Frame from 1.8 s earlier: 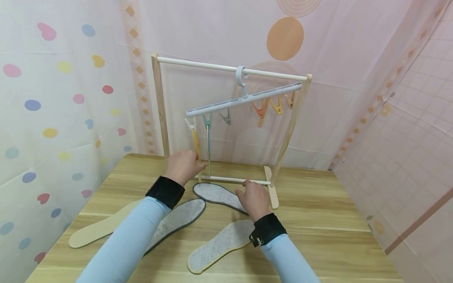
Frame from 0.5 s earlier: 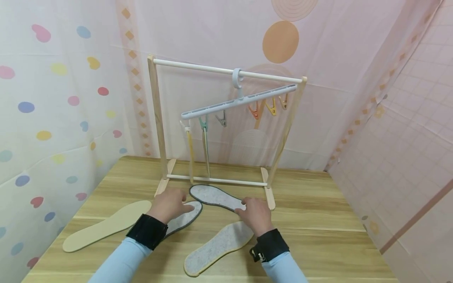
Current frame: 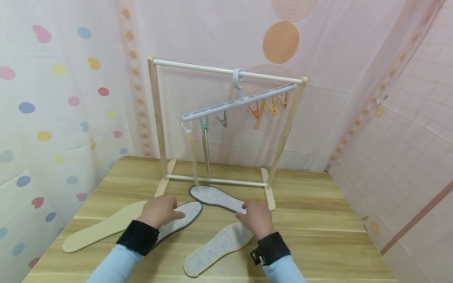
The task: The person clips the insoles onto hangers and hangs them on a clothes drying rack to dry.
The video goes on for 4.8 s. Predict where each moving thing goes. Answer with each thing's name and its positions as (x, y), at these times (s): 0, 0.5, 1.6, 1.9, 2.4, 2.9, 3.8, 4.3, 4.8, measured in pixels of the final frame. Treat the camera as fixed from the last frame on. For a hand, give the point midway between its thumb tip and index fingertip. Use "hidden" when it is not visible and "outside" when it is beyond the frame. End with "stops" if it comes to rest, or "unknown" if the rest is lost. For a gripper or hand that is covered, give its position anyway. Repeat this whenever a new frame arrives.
beige insole: (108, 226) (108, 226) (108, 226) (108, 226) (108, 226) (135, 214) stops
left hand: (170, 214) (158, 216) (135, 215) (130, 215) (123, 214) (121, 218) stops
right hand: (229, 211) (230, 214) (230, 219) stops

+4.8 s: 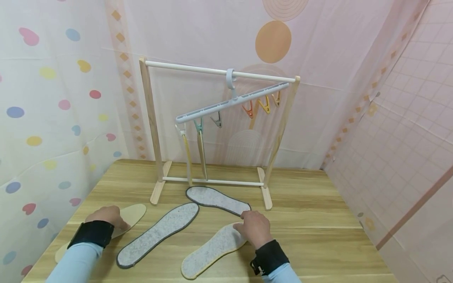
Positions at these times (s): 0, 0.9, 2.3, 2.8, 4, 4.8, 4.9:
beige insole: (127, 217) (126, 217) (127, 218) (127, 219) (129, 207) (136, 202) (138, 201)
left hand: (116, 223) (115, 221) (111, 216) (111, 215) (114, 206) (124, 200) (125, 200)

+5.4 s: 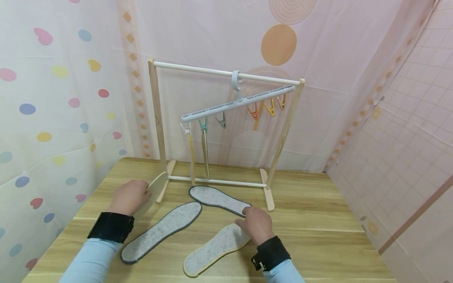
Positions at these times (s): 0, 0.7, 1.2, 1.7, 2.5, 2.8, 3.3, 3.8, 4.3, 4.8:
beige insole: (149, 198) (158, 195) (166, 192) (173, 189) (184, 187) (188, 185) (195, 183) (199, 181) (202, 176) (205, 173)
left hand: (139, 194) (148, 191) (155, 189) (159, 189) (171, 186) (176, 183) (182, 180) (187, 179) (190, 174) (192, 172)
right hand: (229, 217) (229, 216) (229, 216) (229, 215) (229, 212) (230, 210) (231, 204) (230, 199) (231, 193) (231, 188)

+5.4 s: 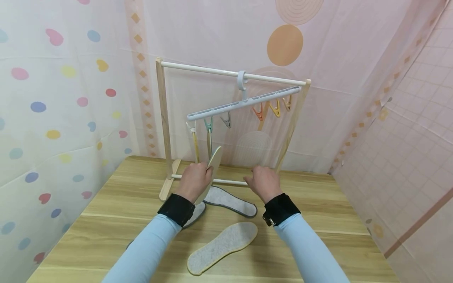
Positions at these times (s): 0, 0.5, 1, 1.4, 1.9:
beige insole: (214, 169) (215, 166) (219, 163) (219, 160) (220, 159)
left hand: (200, 170) (201, 167) (206, 164) stops
right hand: (238, 175) (235, 162) (234, 151) (232, 144) (227, 136)

